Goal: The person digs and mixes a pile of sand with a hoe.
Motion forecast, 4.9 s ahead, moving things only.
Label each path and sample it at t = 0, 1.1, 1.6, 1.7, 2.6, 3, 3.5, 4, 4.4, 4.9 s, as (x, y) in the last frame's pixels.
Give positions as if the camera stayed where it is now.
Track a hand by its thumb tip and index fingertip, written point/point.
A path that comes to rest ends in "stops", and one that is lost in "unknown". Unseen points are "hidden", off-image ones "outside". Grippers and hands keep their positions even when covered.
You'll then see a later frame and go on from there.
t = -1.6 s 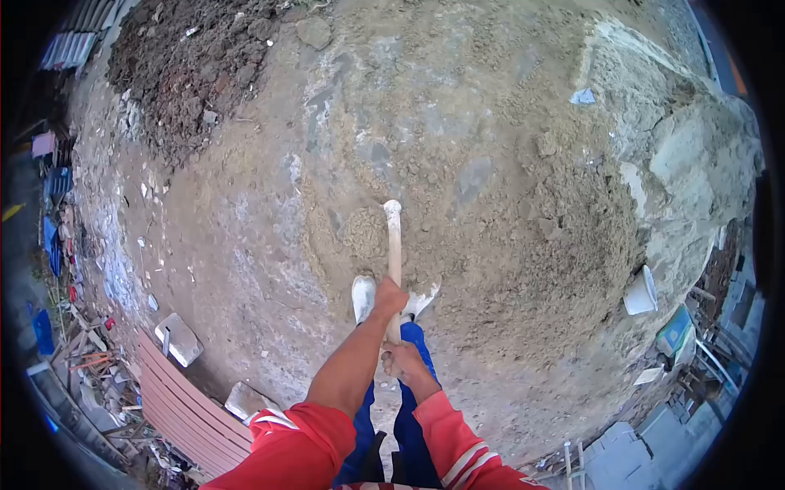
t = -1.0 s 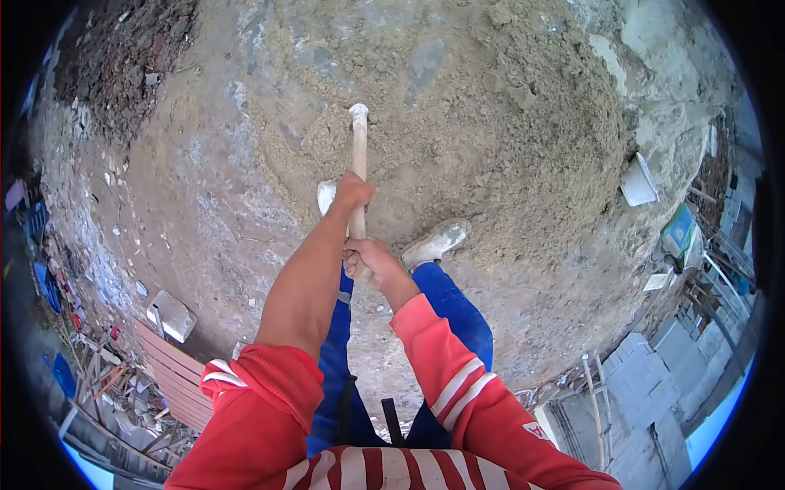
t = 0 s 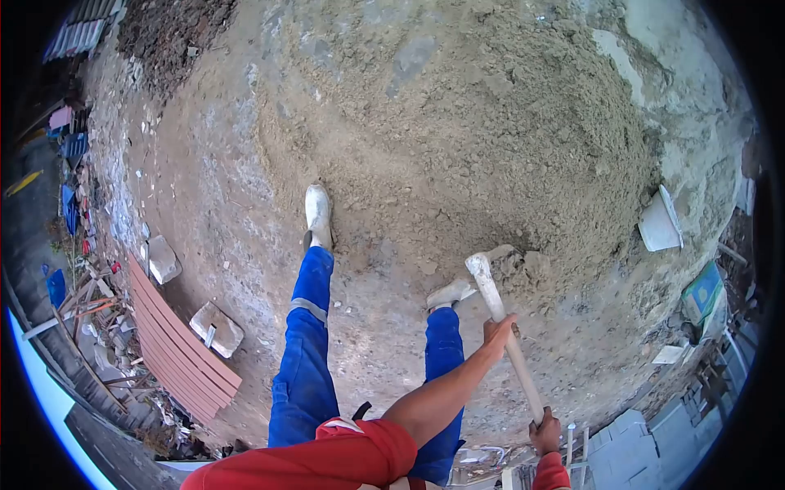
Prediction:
hoe with wooden handle: (500, 321) (364, 160) (506, 320) (503, 346) (283, 177) (459, 303) (318, 177) (399, 199) (528, 346) (580, 317)
left hand: (516, 314)/(513, 322) (385, 197)/(354, 174) (507, 292)/(502, 296) (509, 325)/(505, 330) (306, 188)/(287, 182) (465, 286)/(461, 291) (325, 164)/(317, 165) (422, 208)/(398, 208) (541, 316)/(533, 316) (221, 267)/(226, 250)
right hand: (533, 424)/(544, 413) (371, 265)/(389, 254) (532, 423)/(542, 415) (545, 434)/(554, 426) (309, 258)/(327, 240) (516, 405)/(526, 393) (383, 282)/(394, 266) (441, 294)/(452, 281) (550, 413)/(560, 404) (545, 386)/(556, 377)

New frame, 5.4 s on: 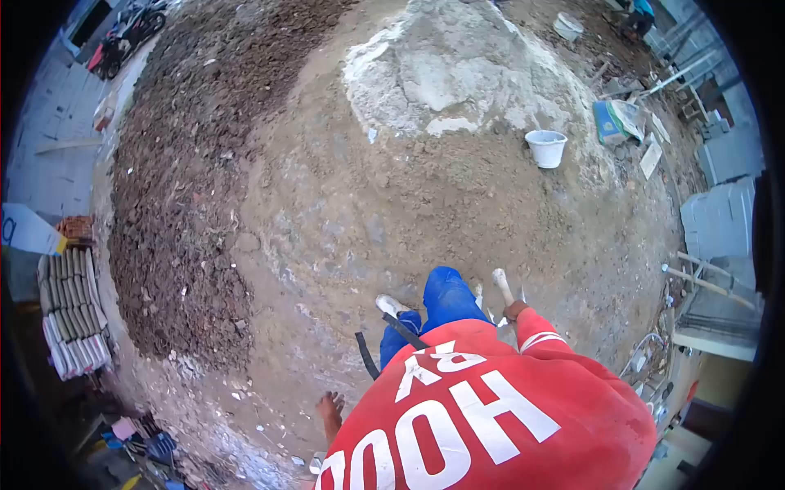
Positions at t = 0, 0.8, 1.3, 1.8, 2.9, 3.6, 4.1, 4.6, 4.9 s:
hoe with wooden handle: (504, 288) (349, 214) (246, 159) (244, 126) (257, 164) (349, 196) (246, 135) (252, 194) (273, 185)
left hand: (326, 391)/(325, 389) (266, 326)/(267, 327) (240, 165)/(247, 177) (254, 115)/(251, 115) (262, 177)/(259, 173) (344, 173)/(343, 179) (247, 116)/(245, 116) (262, 203)/(258, 206) (282, 191)/(283, 197)
right hand: (504, 313)/(506, 317) (361, 231)/(372, 225) (238, 190)/(245, 186) (230, 145)/(233, 147) (233, 187)/(230, 188) (357, 260)/(363, 257) (245, 174)/(250, 172) (235, 213)/(237, 214) (270, 196)/(273, 199)

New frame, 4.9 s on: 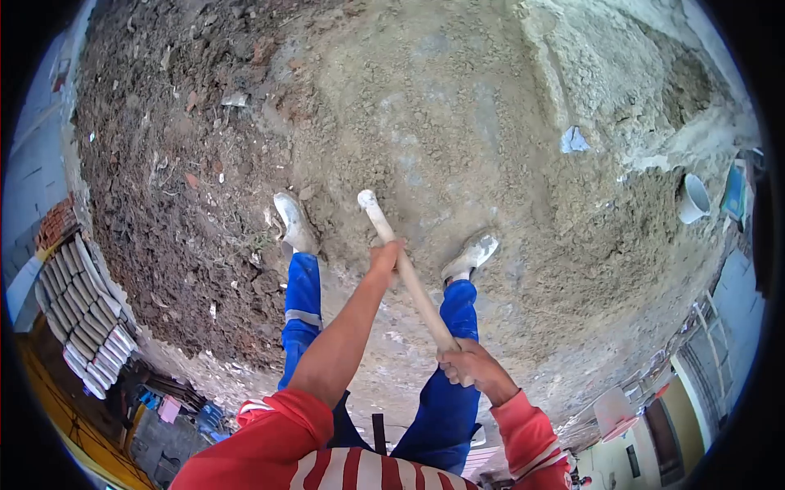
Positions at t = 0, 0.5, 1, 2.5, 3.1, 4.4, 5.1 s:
hoe with wooden handle: (395, 251) (567, 302) (345, 74) (411, 227) (344, 76) (419, 50) (434, 225)
left hand: (403, 241)/(401, 246) (589, 295)/(582, 297) (361, 51)/(347, 45) (431, 237)/(425, 239) (356, 74)/(337, 66) (427, 82)/(402, 51) (433, 266)/(427, 256)
right hand: (440, 358)/(441, 356) (574, 412)/(583, 403) (328, 174)/(339, 169) (456, 352)/(468, 339) (336, 162)/(350, 157) (406, 129)/(417, 125) (394, 343)/(405, 339)

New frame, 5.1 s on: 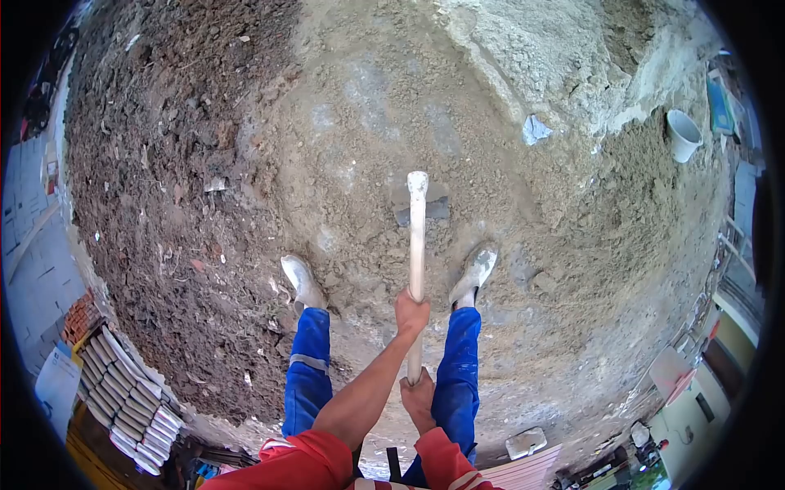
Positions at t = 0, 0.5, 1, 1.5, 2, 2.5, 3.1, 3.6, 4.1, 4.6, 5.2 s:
hoe with wooden handle: (417, 260) (424, 85) (494, 235) (391, 236) (355, 245) (506, 291) (576, 346) (335, 306) (454, 320) (616, 316) (534, 279)
left hand: (425, 299)/(418, 291) (434, 107)/(409, 93) (515, 263)/(506, 261) (434, 267)/(422, 268) (375, 260)/(352, 257) (518, 305)/(501, 304) (589, 353)/(587, 354) (361, 312)/(344, 312) (473, 321)/(458, 320) (624, 321)/(616, 323) (544, 277)/(528, 275)
right hand: (405, 379)/(416, 374) (440, 187)/(451, 173) (526, 338)/(532, 328) (466, 350)/(469, 332) (374, 304)/(376, 308) (528, 348)/(530, 349) (621, 403)/(626, 399) (381, 360)/(384, 358) (492, 368)/(495, 367) (642, 375)/(644, 373) (554, 362)/(554, 350)

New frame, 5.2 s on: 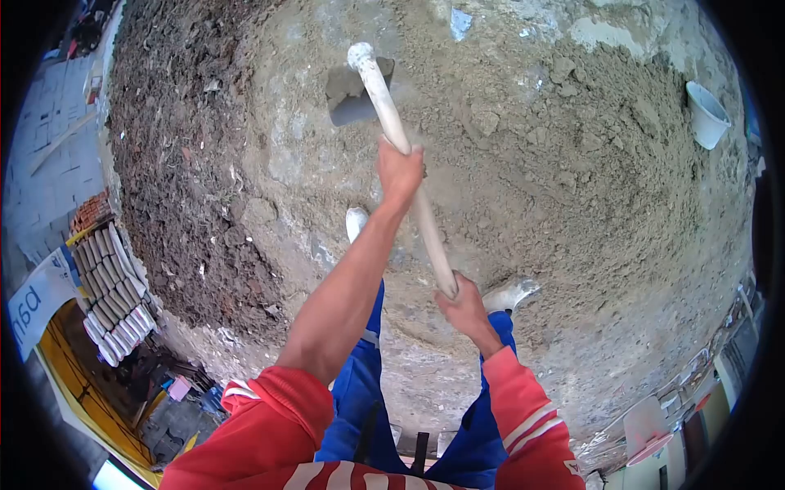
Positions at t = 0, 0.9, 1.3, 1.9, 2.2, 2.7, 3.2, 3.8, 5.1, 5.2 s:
hoe with wooden handle: (400, 145) (572, 282) (611, 341) (457, 311) (442, 270) (613, 314) (624, 353) (568, 305) (603, 337) (655, 363)
left hand: (418, 147)/(397, 142) (572, 263)/(566, 264) (615, 311)/(608, 312) (389, 309)/(397, 306) (385, 257)/(387, 257) (564, 266)/(563, 271) (566, 322)/(569, 321) (527, 287)/(525, 287) (548, 307)/(555, 308) (609, 321)/(614, 324)
right hand: (435, 293)/(444, 280) (596, 381)/(599, 377) (647, 411)/(660, 399) (534, 281)/(539, 284) (521, 257)/(527, 261) (685, 355)/(686, 357) (698, 357)/(699, 358) (630, 303)/(632, 309) (670, 345)/(672, 350) (704, 389)/(703, 391)

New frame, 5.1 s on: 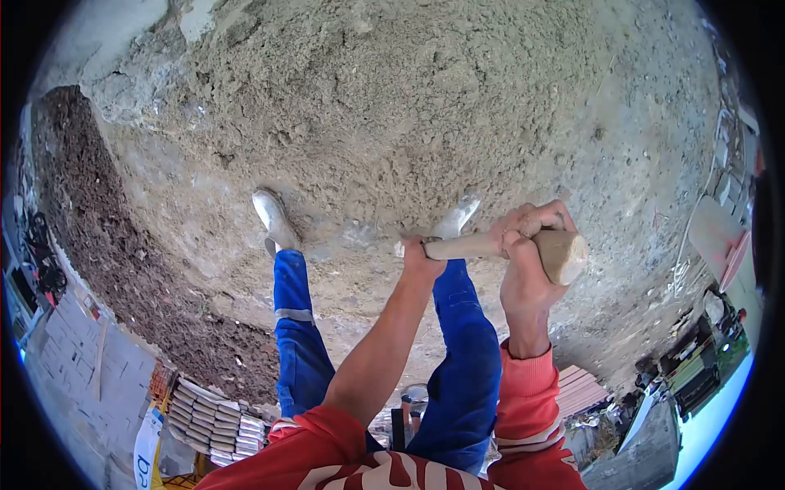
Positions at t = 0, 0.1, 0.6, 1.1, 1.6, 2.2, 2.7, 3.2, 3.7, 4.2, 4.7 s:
hoe with wooden handle: (454, 247) (514, 273) (302, 286) (141, 421) (156, 422) (127, 391) (64, 329) hidden hidden (52, 119) (35, 172)
left hand: (416, 234)/(427, 228) (438, 227)/(450, 225) (138, 275)/(169, 239) (126, 365)/(132, 367) (177, 387)/(180, 388) (183, 381)/(181, 382) (88, 324)/(90, 325) unknown
right hand: (512, 231)/(531, 236) (691, 318)/(696, 318) (674, 276)/(659, 275) outside (103, 466)/(101, 453) (51, 379)/(50, 369) unknown

